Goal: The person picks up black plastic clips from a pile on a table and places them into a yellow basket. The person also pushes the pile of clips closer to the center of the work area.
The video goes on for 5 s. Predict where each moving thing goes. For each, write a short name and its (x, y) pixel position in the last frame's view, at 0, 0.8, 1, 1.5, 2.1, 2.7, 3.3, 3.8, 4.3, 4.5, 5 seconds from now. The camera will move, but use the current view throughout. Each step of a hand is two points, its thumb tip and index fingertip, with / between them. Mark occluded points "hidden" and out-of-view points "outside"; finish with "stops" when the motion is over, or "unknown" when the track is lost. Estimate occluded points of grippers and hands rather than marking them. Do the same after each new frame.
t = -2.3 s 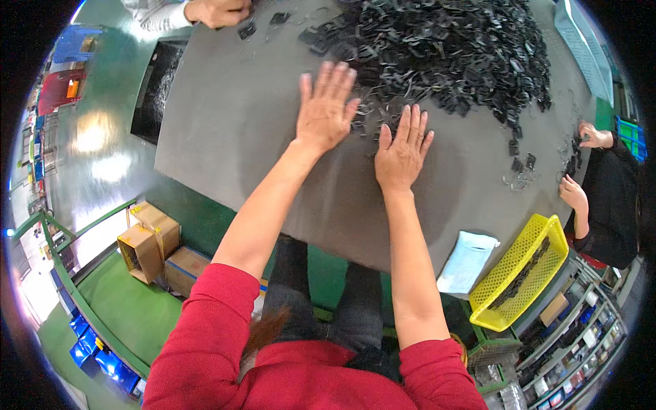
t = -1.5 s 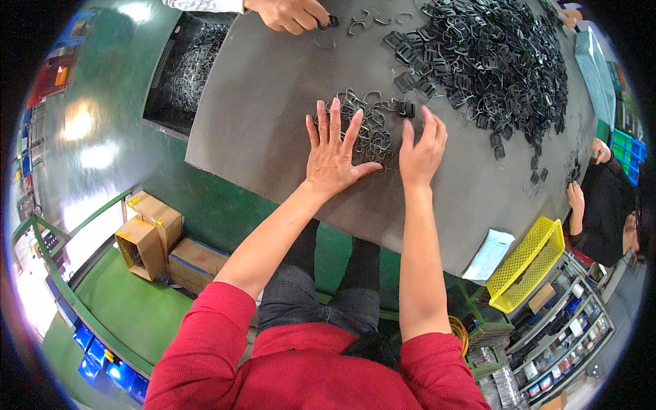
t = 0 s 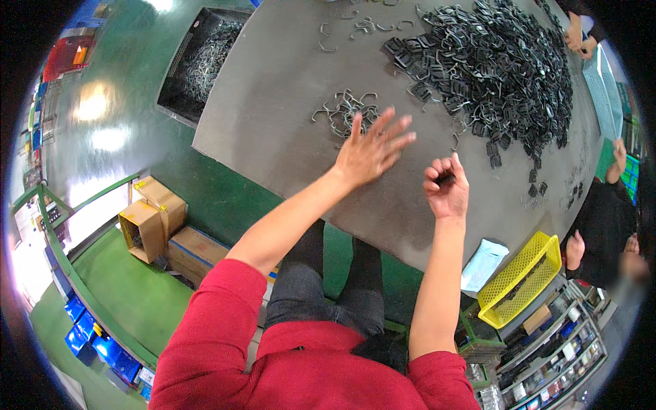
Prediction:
bunch of metal hooks: (348, 113) (213, 60) hidden hidden hidden hidden hidden hidden hidden hidden hidden
handful of black plastic clips: (444, 179) (392, 176) (487, 232) (539, 260) hidden hidden hidden hidden hidden hidden hidden
small pile of black clips and hooks: hidden hidden hidden (467, 102) (471, 107) (463, 160) (428, 171) (430, 161) stops
handful of black plastic clips: hidden hidden hidden hidden hidden hidden (391, 190) (381, 186) (372, 181) (358, 182) (344, 173)
handful of black plastic clips: hidden hidden hidden hidden hidden hidden hidden (423, 213) (418, 194) (421, 212) (423, 159)
left hand: (397, 158)/(411, 136) (211, 62)/(215, 48) (222, 53)/(223, 38) (424, 107)/(432, 96) (451, 78)/(450, 61) (464, 140)/(465, 132) (382, 239)/(405, 233) (390, 205)/(409, 203) (381, 184)/(367, 176) (375, 185)/(361, 176) (354, 181)/(340, 168)
right hand: (457, 155)/(449, 167) (419, 152)/(398, 169) (503, 230)/(496, 223) (532, 256)/(539, 257) (481, 121)/(493, 123) (470, 162)/(481, 152) (454, 226)/(469, 219) (416, 220)/(430, 210) (410, 192)/(424, 197) (421, 204)/(424, 205) (417, 161)/(421, 155)

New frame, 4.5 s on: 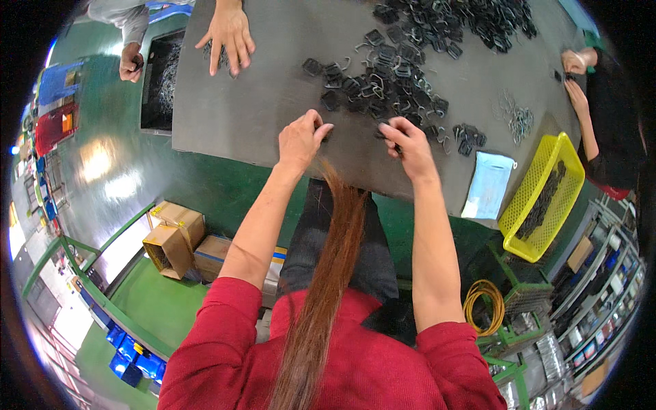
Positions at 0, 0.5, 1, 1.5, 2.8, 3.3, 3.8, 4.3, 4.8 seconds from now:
handful of black plastic clips: (316, 128) (301, 124) (288, 70) (298, 70) (303, 84) (323, 98) (514, 158) hidden hidden
handful of black plastic clips: (387, 136) (370, 84) (386, 40) (406, 37) (411, 87) (401, 88) (535, 199) hidden hidden
handful of black plastic clips: hidden hidden hidden hidden hidden hidden hidden (455, 128) (443, 106)
left hand: (333, 125)/(318, 122) (312, 129)/(297, 121) (305, 65)/(302, 64) (314, 50)/(318, 54) (325, 66)/(327, 71) (333, 100)/(324, 98) (521, 171)/(513, 161) (457, 136)/(459, 119) (437, 97)/(433, 91)
right hand: (382, 127)/(388, 128) (363, 87)/(367, 81) (376, 43)/(393, 38) (402, 36)/(418, 33) (399, 71)/(400, 72) (376, 77)/(380, 79) (540, 177)/(536, 179) (505, 152)/(509, 145) (491, 125)/(487, 119)

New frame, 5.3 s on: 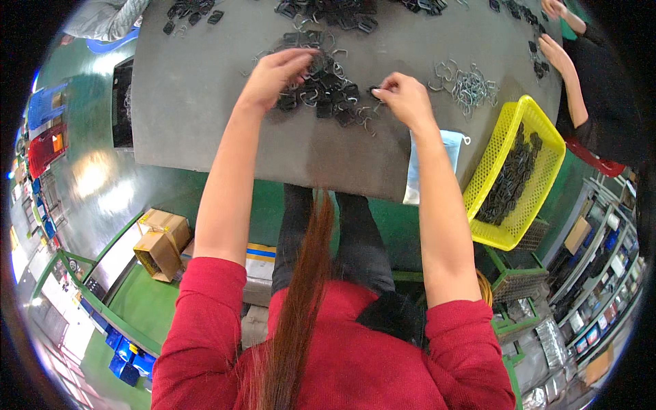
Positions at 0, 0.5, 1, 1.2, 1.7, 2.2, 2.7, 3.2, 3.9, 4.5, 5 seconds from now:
handful of black plastic clips: (295, 74) (339, 22) (290, 43) (275, 43) (295, 54) (254, 52) (247, 50) (252, 42) (239, 49) (237, 45) (223, 65)
handful of black plastic clips: (377, 93) (372, 25) (329, 39) (363, 50) (352, 28) (348, 59) (332, 34) (383, 76) (356, 59) (319, 65) (253, 34)
left hand: (306, 58)/(316, 55) (354, 26)/(342, 14) (291, 42)/(282, 35) (283, 42)/(278, 40) (318, 52)/(300, 35) (269, 45)/(268, 41) (252, 27)/(263, 32) (263, 40)/(268, 43) (245, 43)/(234, 44) (244, 45)/(235, 43) (233, 69)/(230, 72)
right hand: (380, 92)/(387, 86) (368, 29)/(385, 24) (330, 43)/(344, 38) (343, 45)/(352, 46) (341, 30)/(361, 28) (347, 58)/(345, 46) (319, 35)/(335, 31) (377, 61)/(383, 67) (344, 42)/(347, 46) (302, 60)/(305, 56) (248, 42)/(253, 26)

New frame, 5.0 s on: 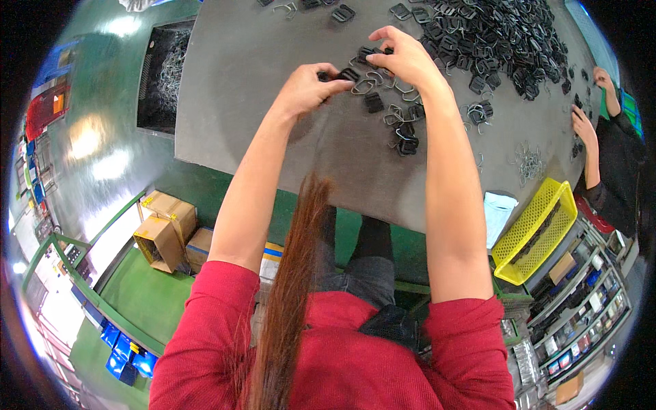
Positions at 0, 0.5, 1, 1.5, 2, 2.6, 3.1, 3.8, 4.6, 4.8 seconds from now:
handful of black plastic clips: (336, 76) (311, 88) (534, 230) hidden hidden hidden hidden hidden hidden hidden
handful of black plastic clips: (377, 53) (364, 61) (536, 243) hidden hidden hidden hidden hidden hidden hidden
handful of black plastic clips: hidden hidden hidden (477, 116) (437, 89) (402, 81) (340, 86) (364, 104) (388, 123) (380, 110)
handful of black plastic clips: hidden hidden hidden hidden (482, 117) (471, 95) (437, 115) (418, 123) (463, 133) (464, 125)
left hand: (352, 87)/(340, 86) (328, 82)/(321, 88) (535, 240)/(529, 229) (481, 131)/(482, 118) (450, 91)/(445, 88) (411, 76)/(407, 54) (362, 75)/(357, 78) (372, 109)/(356, 97) (403, 122)/(396, 117) (391, 109)/(382, 102)
right hand: (372, 61)/(376, 41) (364, 73)/(370, 59) (537, 236)/(539, 228) (527, 178)/(532, 169) (479, 125)/(482, 115) (464, 93)/(477, 96) (422, 112)/(427, 115) (409, 125)/(417, 121) (460, 129)/(462, 128) (451, 123)/(455, 121)

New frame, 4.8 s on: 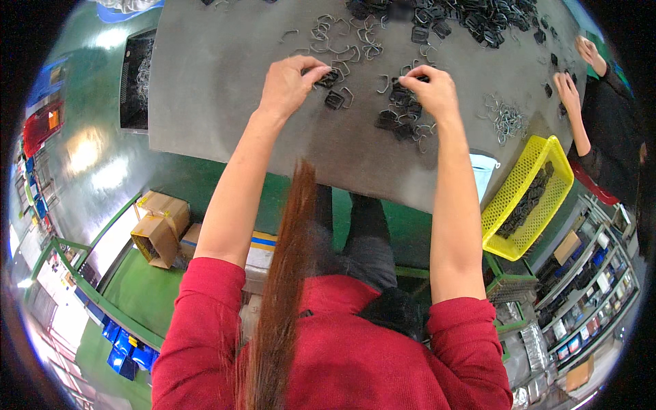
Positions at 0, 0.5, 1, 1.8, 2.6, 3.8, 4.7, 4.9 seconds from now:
handful of black plastic clips: (318, 75) (327, 95) (276, 103) (300, 75) (285, 71) (298, 105) (309, 84) (318, 121)
handful of black plastic clips: (418, 81) (431, 110) (424, 107) (399, 121) (532, 202) hidden hidden hidden
handful of black plastic clips: hidden hidden hidden hidden hidden (462, 138) (393, 136) (384, 139)
left hand: (327, 72)/(321, 67) (338, 98)/(320, 90) (300, 95)/(290, 88) (297, 73)/(294, 72) (300, 72)/(275, 67) (315, 83)/(316, 84) (310, 82)/(307, 85) (315, 112)/(320, 107)
right hand: (402, 79)/(409, 79) (427, 94)/(425, 93) (416, 92)/(408, 92) (396, 130)/(402, 120) (520, 191)/(527, 192) (468, 130)/(461, 128) (392, 133)/(399, 129) (385, 143)/(392, 130)

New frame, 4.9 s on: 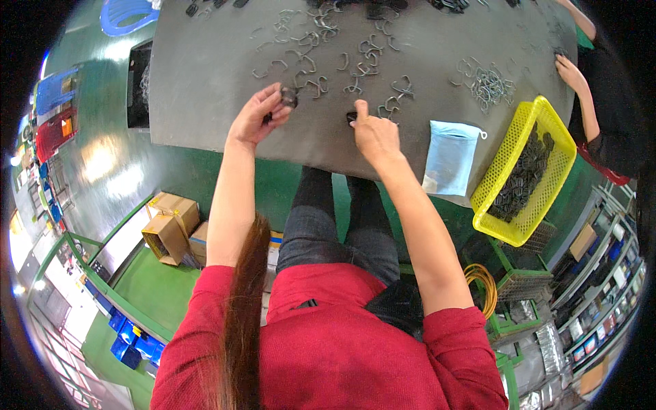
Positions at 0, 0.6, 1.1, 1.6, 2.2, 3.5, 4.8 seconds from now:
handful of black plastic clips: (281, 102) (519, 168) hidden hidden hidden hidden hidden
handful of black plastic clips: (355, 118) (529, 190) hidden hidden hidden hidden hidden
bunch of metal hooks: (488, 85) (488, 85) (483, 80) (438, 66) (303, 71) (308, 77) (150, 80)
single black plastic clip: hidden hidden hidden hidden hidden (328, 51) (311, 72)
left hand: (276, 94)/(283, 91) (522, 177)/(521, 162) (465, 115)/(472, 64) (433, 87)/(442, 54) (301, 42)/(306, 20) (317, 51)/(317, 43) (154, 80)/(150, 72)
right hand: (356, 121)/(363, 108) (526, 183)/(532, 185) (493, 85)/(509, 78) (447, 57)/(448, 43) (316, 41)/(317, 22) (335, 50)/(340, 46) (309, 67)/(316, 68)

